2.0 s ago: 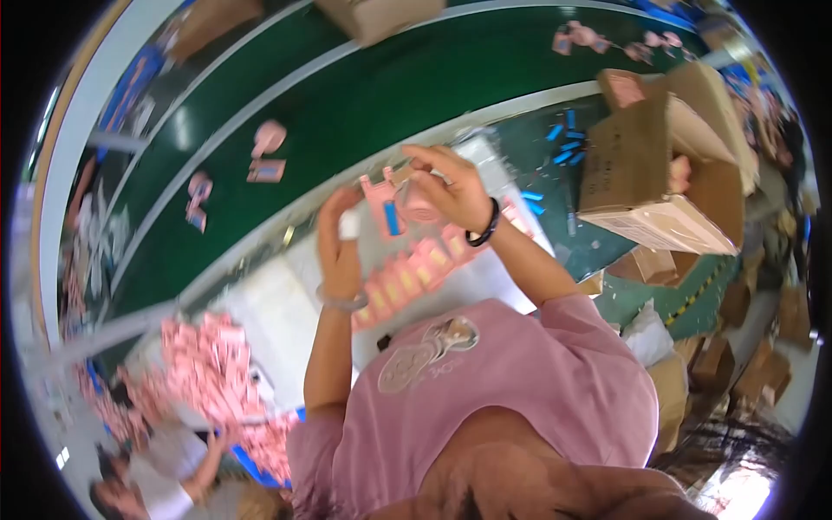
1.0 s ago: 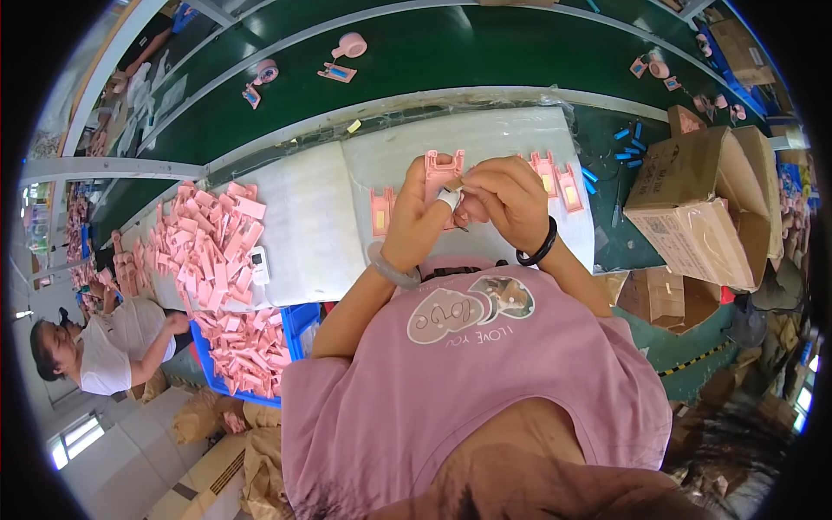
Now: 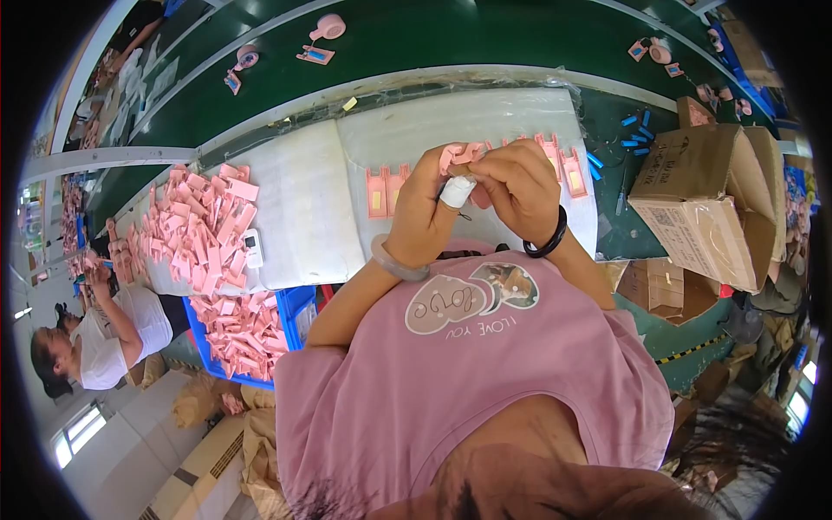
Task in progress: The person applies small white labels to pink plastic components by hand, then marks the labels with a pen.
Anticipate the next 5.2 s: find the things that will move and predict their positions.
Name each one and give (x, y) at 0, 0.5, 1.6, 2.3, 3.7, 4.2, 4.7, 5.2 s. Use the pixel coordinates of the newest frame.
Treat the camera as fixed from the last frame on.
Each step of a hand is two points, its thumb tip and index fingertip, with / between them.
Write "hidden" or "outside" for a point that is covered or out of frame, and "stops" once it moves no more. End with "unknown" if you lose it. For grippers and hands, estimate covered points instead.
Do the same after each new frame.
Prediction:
pink fan assembly with blue battery: (459, 166) (455, 162) (423, 26) (262, 59) stops
pink fan assembly with blue battery: (649, 51) (649, 51) (649, 51) (621, 29) (480, 166) (488, 168) stops
left hand: (461, 179)/(464, 150) (458, 175)/(464, 154) (372, 37)/(373, 42) (379, 103)/(382, 78) (447, 171)/(458, 132) (452, 196)/(477, 143) (455, 195)/(480, 142) (485, 188)/(477, 146)
right hand: (481, 173)/(478, 165) (478, 180)/(475, 171) (606, 52)/(609, 50) (615, 39)/(613, 33) (488, 168)/(488, 160) (488, 174)/(485, 166) (493, 175)/(488, 169) (486, 171)/(483, 163)

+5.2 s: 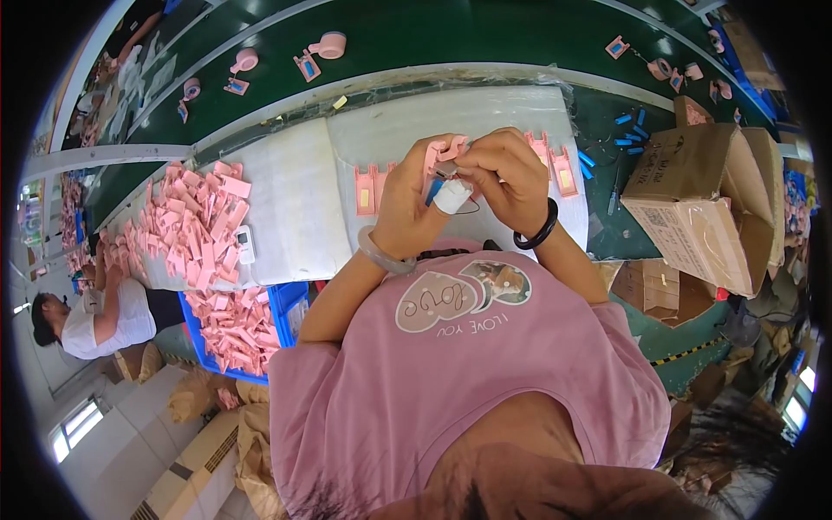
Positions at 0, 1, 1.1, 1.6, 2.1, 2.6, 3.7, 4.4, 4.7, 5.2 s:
pink fan assembly with blue battery: (445, 166) (463, 154) (471, 151) (477, 154) (482, 170) (483, 176) (446, 161) (369, 39) stops
pink fan assembly with blue battery: (637, 57) (637, 57) (637, 57) (637, 57) (637, 57) (637, 57) (637, 57) (568, 36) (550, 26) (455, 92)
left hand: (464, 186)/(458, 145) (465, 165)/(468, 148) (474, 164)/(477, 147) (486, 177)/(486, 154) (488, 189)/(489, 174) (489, 192)/(491, 171) (427, 119)/(461, 139) (342, 62)/(336, 58) (367, 104)/(373, 78) (440, 116)/(463, 120)
right hand: (466, 169)/(462, 162) (475, 173)/(473, 160) (480, 172)/(478, 157) (485, 180)/(486, 166) (489, 194)/(490, 181) (487, 197)/(490, 187) (509, 158)/(507, 146) (576, 44)/(575, 40) (566, 36)/(563, 30) (479, 113)/(468, 92)

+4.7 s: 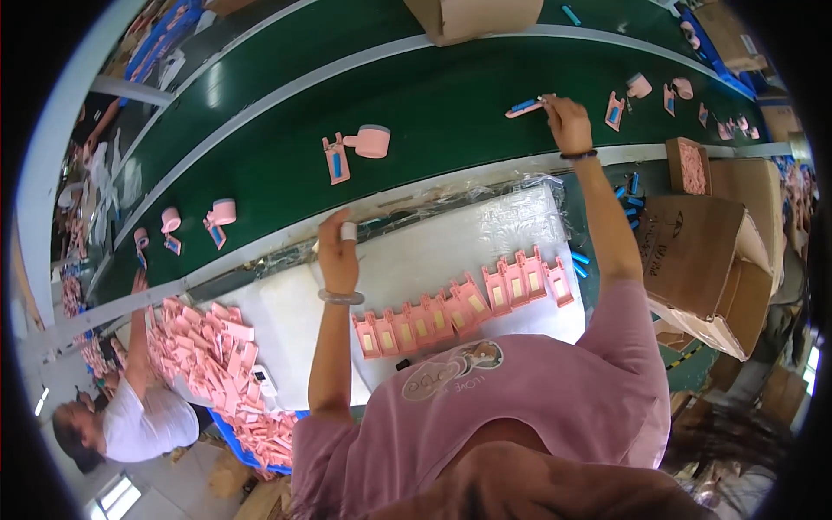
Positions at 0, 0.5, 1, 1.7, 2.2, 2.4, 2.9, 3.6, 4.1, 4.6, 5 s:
pink fan assembly with blue battery: (533, 108) (446, 323) (434, 382) (434, 396) (438, 394) (438, 394) (436, 394) (441, 369) (393, 191) (318, 151) (318, 151)
pink fan assembly with blue battery: (625, 99) (625, 99) (625, 99) (625, 99) (625, 99) (625, 99) (625, 99) (625, 99) (625, 99) (557, 93) (540, 115)
left hand: (347, 241)/(347, 212) (427, 281)/(452, 274) (420, 347)/(430, 332) (428, 364)/(435, 337) (428, 384)/(442, 350) (431, 385)/(441, 353) (437, 389)/(439, 360) (434, 359)/(439, 341) (370, 166)/(378, 158) (321, 196)/(307, 180) (381, 267)/(393, 241)
right hand: (549, 106)/(545, 97) (467, 282)/(453, 269) (470, 339)/(469, 336) (463, 367)/(462, 375) (461, 371)/(458, 380) (466, 372)/(459, 383) (457, 372)/(456, 381) (455, 363)/(449, 366) (532, 183)/(533, 171) (565, 102)/(561, 92) (554, 119)/(548, 110)

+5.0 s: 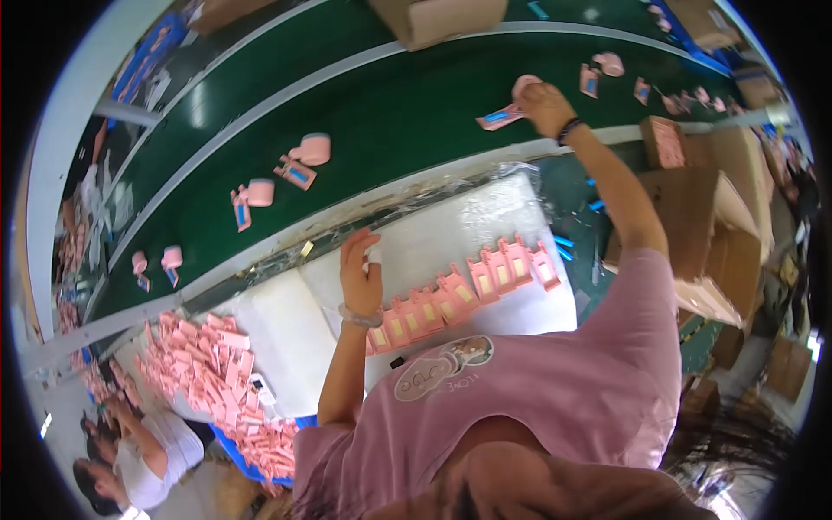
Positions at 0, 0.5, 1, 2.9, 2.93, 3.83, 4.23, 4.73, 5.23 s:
pink fan assembly with blue battery: (512, 107) outside outside outside outside outside (441, 405) (334, 165) (324, 170)
pink fan assembly with blue battery: (598, 73) (598, 73) (598, 73) (598, 73) (598, 73) (598, 73) (598, 73) (598, 73) (522, 81)
left hand: (369, 264)/(378, 238) (393, 293)/(378, 247) (426, 348)/(434, 325) (418, 369)/(424, 339) (419, 370)/(423, 341) (421, 361)/(422, 343) (402, 273)/(414, 259) (303, 160)/(316, 161) (298, 177)/(296, 187)
right hand: (527, 110)/(520, 102) (461, 252)/(463, 253) (462, 356)/(459, 351) (445, 353)/(440, 361) (444, 354)/(439, 361) (437, 355)/(435, 362) (451, 297)/(449, 283) (523, 119)/(521, 112) (527, 78)/(523, 71)

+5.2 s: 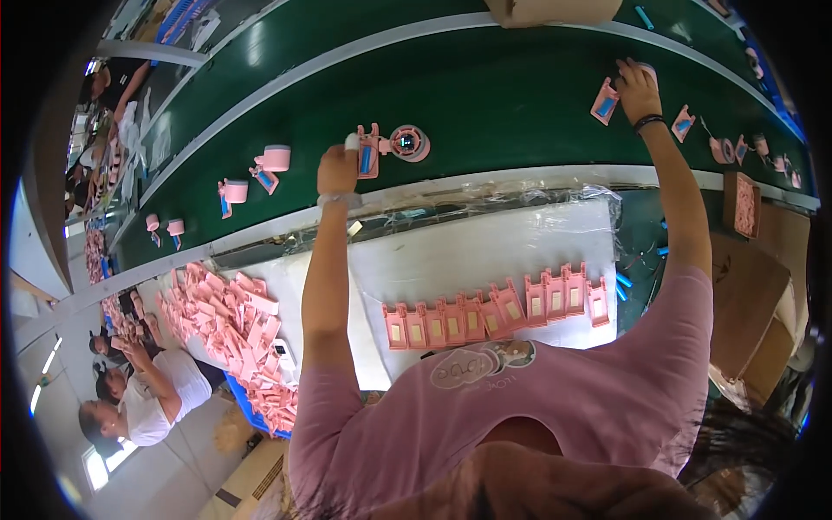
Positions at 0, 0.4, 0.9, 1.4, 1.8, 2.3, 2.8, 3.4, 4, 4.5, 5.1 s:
pink fan assembly with blue battery: (386, 147) (385, 149) (378, 158) (367, 161) (359, 162) (346, 167) (308, 210) (308, 210) (331, 164) (320, 168) (308, 174)
pink fan assembly with blue battery: (618, 92) (606, 113) (554, 211) (520, 248) (500, 261) (481, 274) (450, 331) (428, 367) (439, 348) (431, 339) (431, 339)
left hand: (355, 143)/(350, 153) (371, 139)/(362, 143) (359, 149)/(355, 152) (351, 147)/(349, 155) (345, 149)/(343, 155) (339, 150)/(330, 153) (480, 315)/(474, 269) (443, 312)/(449, 298) (318, 152)/(306, 160) (308, 155)/(309, 167) (297, 158)/(299, 167)
right hand: (622, 89)/(619, 80) (622, 113)/(619, 104) (594, 197)/(604, 180) (565, 239)/(574, 218) (548, 250)/(557, 227) (533, 260)/(537, 237) (500, 300)/(498, 276) (481, 340)/(476, 330) (481, 330)/(479, 322) (476, 326)/(473, 316) (474, 326)/(473, 317)

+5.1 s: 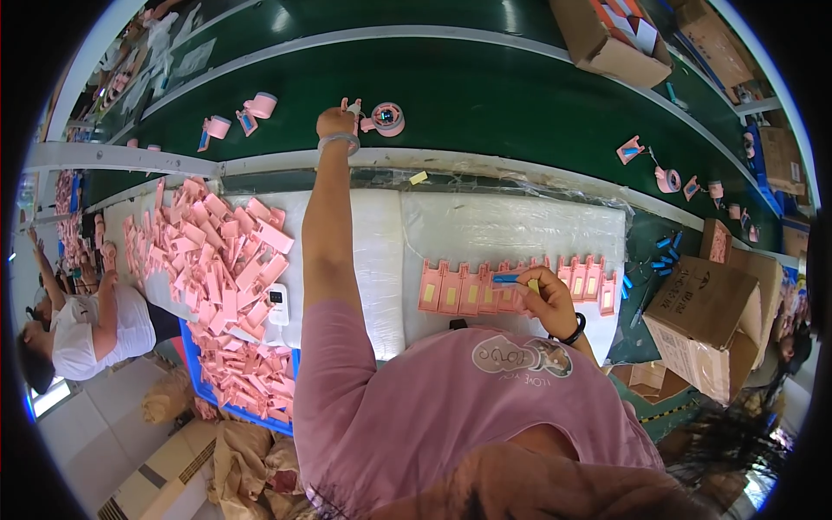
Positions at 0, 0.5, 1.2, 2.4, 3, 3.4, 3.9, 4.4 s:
pink fan assembly with blue battery: (368, 121) (361, 121) (346, 160) stops
pink fan assembly with blue battery: (507, 281) (507, 280) (502, 299) (519, 331) (539, 328) stops
left hand: (354, 106)/(349, 117) (346, 111)/(344, 117) (467, 267)/(487, 224) (519, 324)/(527, 303) (532, 343)/(545, 313) (530, 345)/(541, 318) (530, 351)/(543, 326) (535, 344)/(537, 318)
right hand: (522, 289)/(521, 281) (522, 289)/(520, 281) (524, 304)/(507, 286) (561, 326)/(570, 323) (556, 339)/(561, 341) (552, 341)/(559, 346) stops

